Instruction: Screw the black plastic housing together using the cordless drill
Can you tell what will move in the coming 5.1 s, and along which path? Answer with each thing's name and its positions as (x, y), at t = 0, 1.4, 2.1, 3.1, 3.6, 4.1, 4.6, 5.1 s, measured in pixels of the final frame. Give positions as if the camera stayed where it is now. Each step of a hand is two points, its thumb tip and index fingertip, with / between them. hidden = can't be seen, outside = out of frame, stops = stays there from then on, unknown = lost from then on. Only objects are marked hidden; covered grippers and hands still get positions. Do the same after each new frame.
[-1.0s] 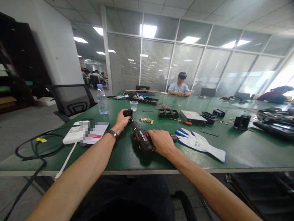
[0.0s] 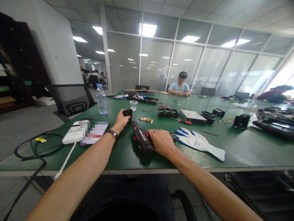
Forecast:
right hand: (151, 142)/(150, 136) (152, 142)/(150, 136) (152, 141)/(150, 135) (151, 141)/(149, 135) (152, 142)/(146, 129) (151, 143)/(144, 128) (151, 142)/(146, 130) (151, 141)/(150, 135)

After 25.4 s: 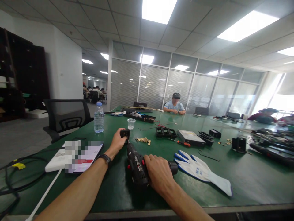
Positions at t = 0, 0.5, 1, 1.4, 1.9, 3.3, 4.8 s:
black cordless drill: (137, 166) (138, 166) (138, 167) (138, 167) (138, 166) (145, 170) (142, 163)
right hand: (150, 171)/(146, 165) (149, 171)/(147, 164) (150, 171)/(147, 164) (150, 172)/(147, 164) (150, 173)/(147, 164) (154, 179)/(147, 166) (153, 164)/(146, 154)

